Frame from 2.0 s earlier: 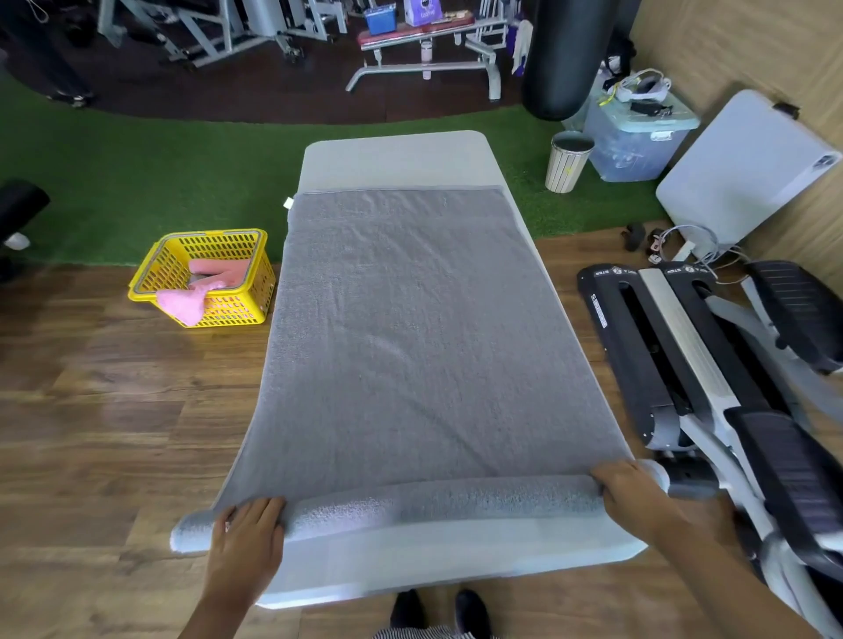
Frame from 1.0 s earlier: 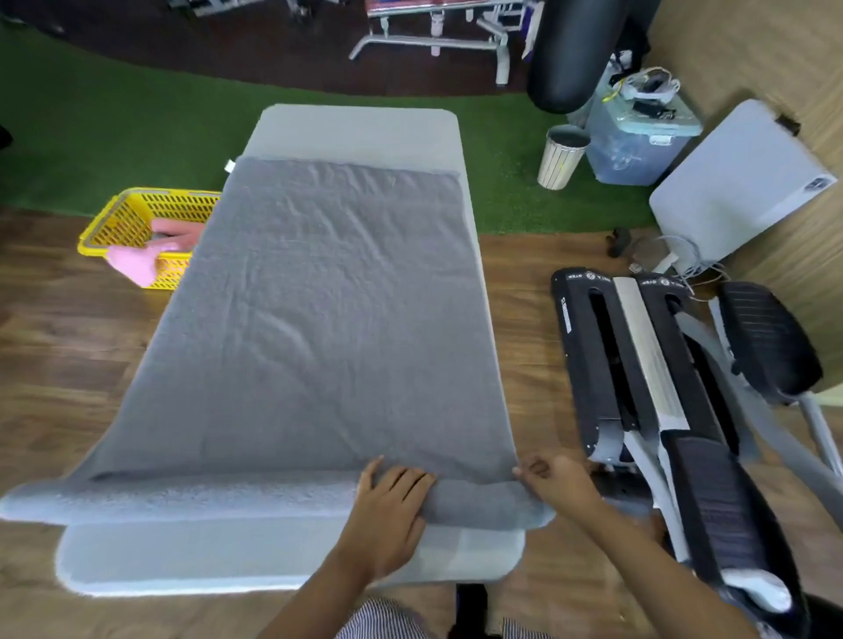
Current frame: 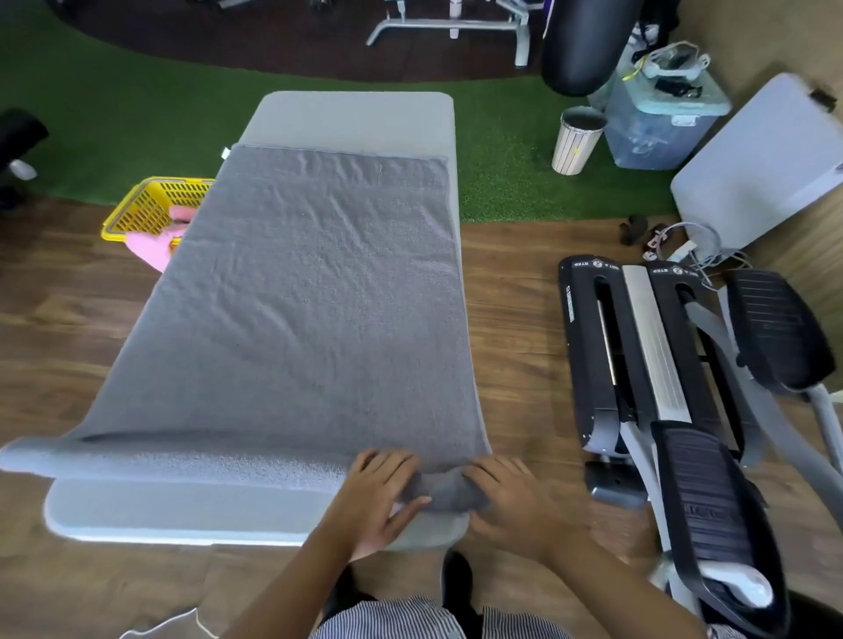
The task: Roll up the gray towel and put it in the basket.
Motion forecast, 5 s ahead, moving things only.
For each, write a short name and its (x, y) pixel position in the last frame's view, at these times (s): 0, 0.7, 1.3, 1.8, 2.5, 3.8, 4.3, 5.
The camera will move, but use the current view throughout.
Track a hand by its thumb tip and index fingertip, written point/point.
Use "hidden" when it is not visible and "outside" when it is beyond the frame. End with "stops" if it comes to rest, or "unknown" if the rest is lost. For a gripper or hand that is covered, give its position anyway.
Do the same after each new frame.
gray towel: (314, 329) (274, 326) (269, 329) (271, 331) (269, 334) (262, 338) (260, 337) (267, 342)
left hand: (414, 489)/(410, 472) (96, 455)/(101, 438) (93, 458)/(115, 434) (84, 459)/(94, 441) (74, 465)/(85, 446) (62, 451)/(83, 433) (78, 449)/(97, 439) (119, 452)/(146, 431)
right hand: (472, 520)/(466, 483) (471, 496)/(467, 461) (466, 499)/(464, 500) (464, 530)/(459, 497) (470, 510)/(457, 476) (439, 490)/(437, 469) (435, 497)/(439, 482) (414, 476)/(424, 475)

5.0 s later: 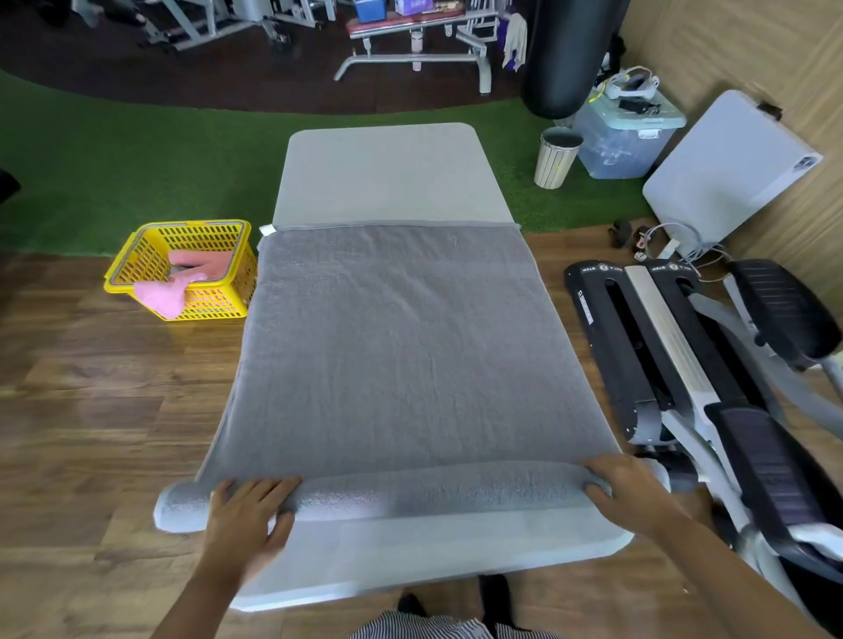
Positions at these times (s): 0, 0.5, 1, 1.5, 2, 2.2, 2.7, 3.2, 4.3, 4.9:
gray towel: (408, 375) (406, 367) (404, 370) (408, 383) (408, 381) (407, 388) (406, 383) (408, 383) (410, 401) (409, 413)
left hand: (285, 510)/(295, 484) (290, 514)/(283, 483) (278, 501)/(266, 478) (255, 506)/(258, 487) (254, 501)/(263, 481) (243, 493)/(252, 473) (265, 493)/(271, 474) (271, 496)/(272, 461) (276, 487)/(267, 467) (260, 499)/(267, 476)
right hand: (592, 485)/(590, 483) (584, 496)/(574, 454) (596, 476)/(582, 451) (588, 482)/(582, 472) (591, 492)/(587, 474) (587, 478)/(578, 457) (592, 482)/(577, 459) (589, 483)/(573, 444) (592, 463)/(576, 436) (597, 462)/(577, 441)

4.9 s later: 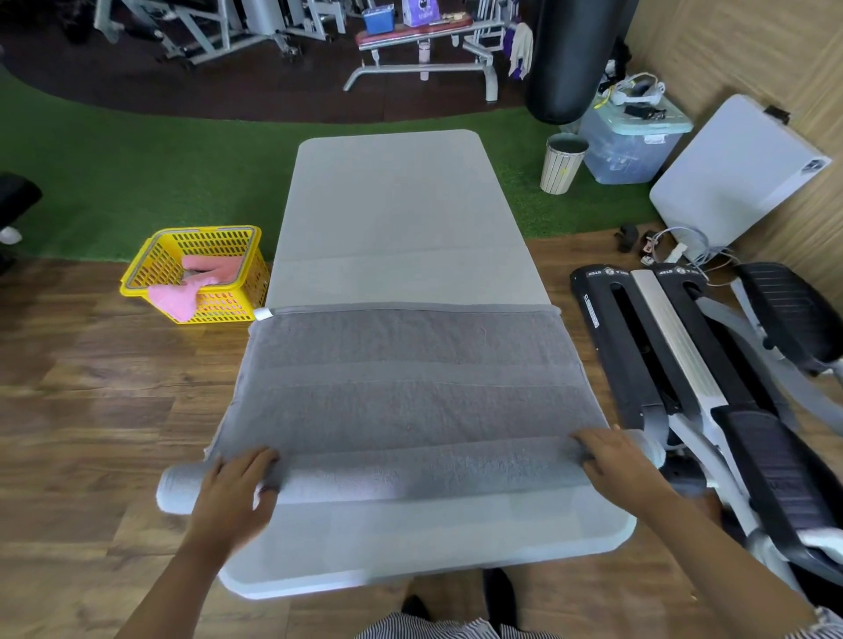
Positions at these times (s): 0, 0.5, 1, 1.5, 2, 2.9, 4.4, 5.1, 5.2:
gray towel: (411, 408) (413, 413) (414, 410) (417, 418) (418, 432) (428, 442) (427, 414) (415, 408) (412, 411)
left hand: (266, 489)/(273, 468) (286, 496)/(290, 479) (277, 496)/(275, 461) (288, 490)/(286, 452) (282, 478)/(284, 450) (301, 494)/(292, 459) (295, 435)/(302, 420) (248, 453)/(283, 406) (251, 443)/(288, 400)
right hand: (596, 459)/(577, 438) (579, 461)/(566, 439) (584, 483)/(567, 445) (563, 453)/(556, 432) (562, 447)/(555, 433) (558, 460)/(549, 417) (569, 404)/(566, 394) (506, 349)/(520, 354) (493, 342)/(502, 339)

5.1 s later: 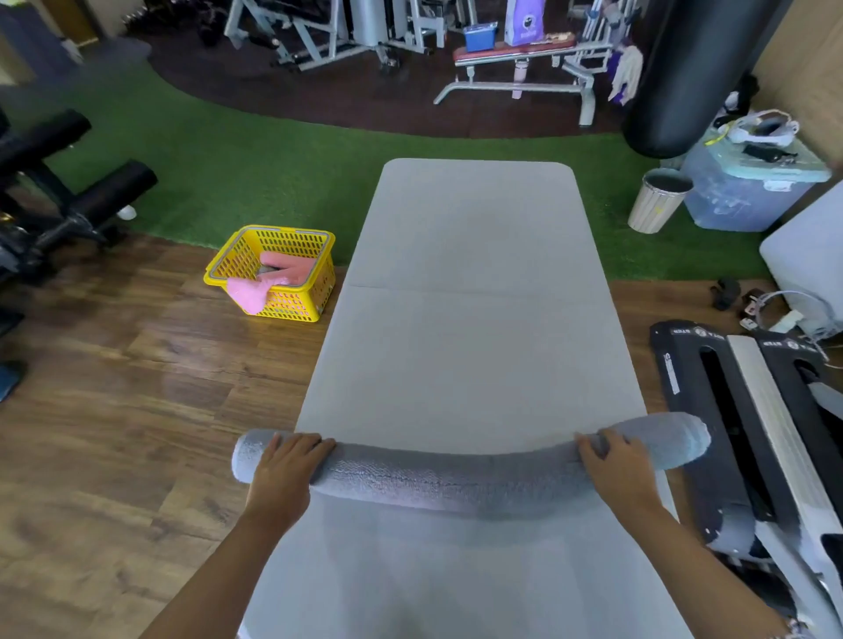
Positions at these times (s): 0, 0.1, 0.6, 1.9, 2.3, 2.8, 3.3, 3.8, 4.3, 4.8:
gray towel: (464, 482) (460, 484) (435, 542) (433, 518) (424, 510) (221, 452) (121, 401) (115, 313) (130, 243) (196, 197)
left hand: (285, 493)/(327, 448) (290, 482)/(332, 444) (340, 498)/(370, 470) (388, 547)/(393, 457) (384, 532)/(392, 454) (164, 494)/(158, 420) (72, 429)/(72, 363) (76, 326)/(81, 284) (113, 254)/(127, 222) (175, 207)/(193, 189)
right hand: (579, 436)/(593, 441) (564, 423)/(574, 418) (433, 482)/(431, 452) (433, 550)/(450, 441) (449, 561)/(446, 470) (228, 485)/(227, 421) (126, 420)/(123, 365) (119, 322)/(123, 285) (133, 253)/(152, 224) (196, 216)/(224, 201)

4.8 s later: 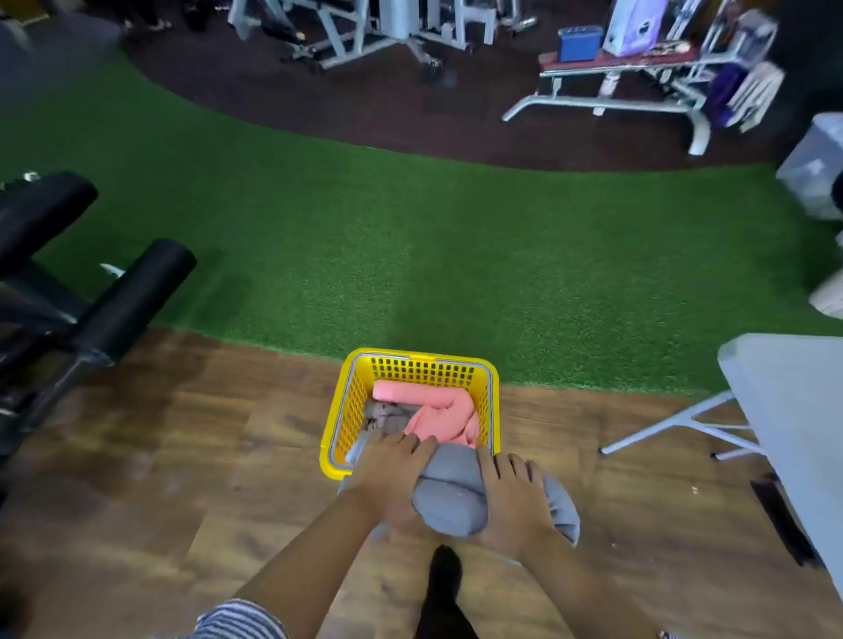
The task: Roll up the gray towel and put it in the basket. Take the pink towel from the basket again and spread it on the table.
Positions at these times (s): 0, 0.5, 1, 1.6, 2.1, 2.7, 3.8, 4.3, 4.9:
gray towel: (454, 487) (431, 308) (410, 374) (402, 408) (404, 417) (449, 392) stops
pink towel: (444, 422) (444, 422) (444, 422) (444, 422) (444, 422) (409, 416) (454, 53) (382, 97) (275, 69)
left hand: (417, 519)/(429, 452) (407, 402)/(417, 363) (418, 441)/(414, 427) (403, 427)/(401, 414) (407, 427)/(406, 414) (433, 418)/(436, 406) (425, 152)/(433, 157) outside outside
right hand: (471, 544)/(483, 465) (452, 416)/(456, 376) (433, 404)/(433, 374) (429, 404)/(429, 381) (429, 411)/(435, 379) (449, 409)/(446, 404) outside (552, 9)/(535, 13) (392, 151)/(425, 166)

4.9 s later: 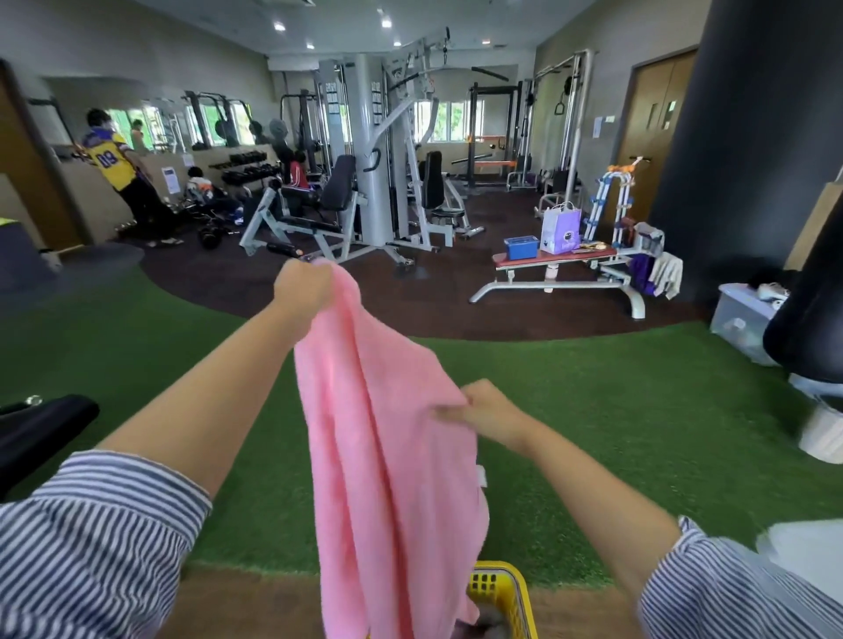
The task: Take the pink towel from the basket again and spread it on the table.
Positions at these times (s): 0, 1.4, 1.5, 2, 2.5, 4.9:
pink towel: (393, 461) (385, 434) (382, 452) (425, 454) (651, 498) (839, 302)
left hand: (322, 268)/(329, 274) (293, 352)/(310, 348) (302, 311)/(322, 302) (372, 312)/(357, 331) (714, 373)/(680, 379) (758, 238)/(749, 248)
right hand: (429, 417)/(458, 427) (502, 196)/(489, 219) (460, 230)/(453, 244) (501, 260)/(491, 274) (841, 379)/(829, 370) outside

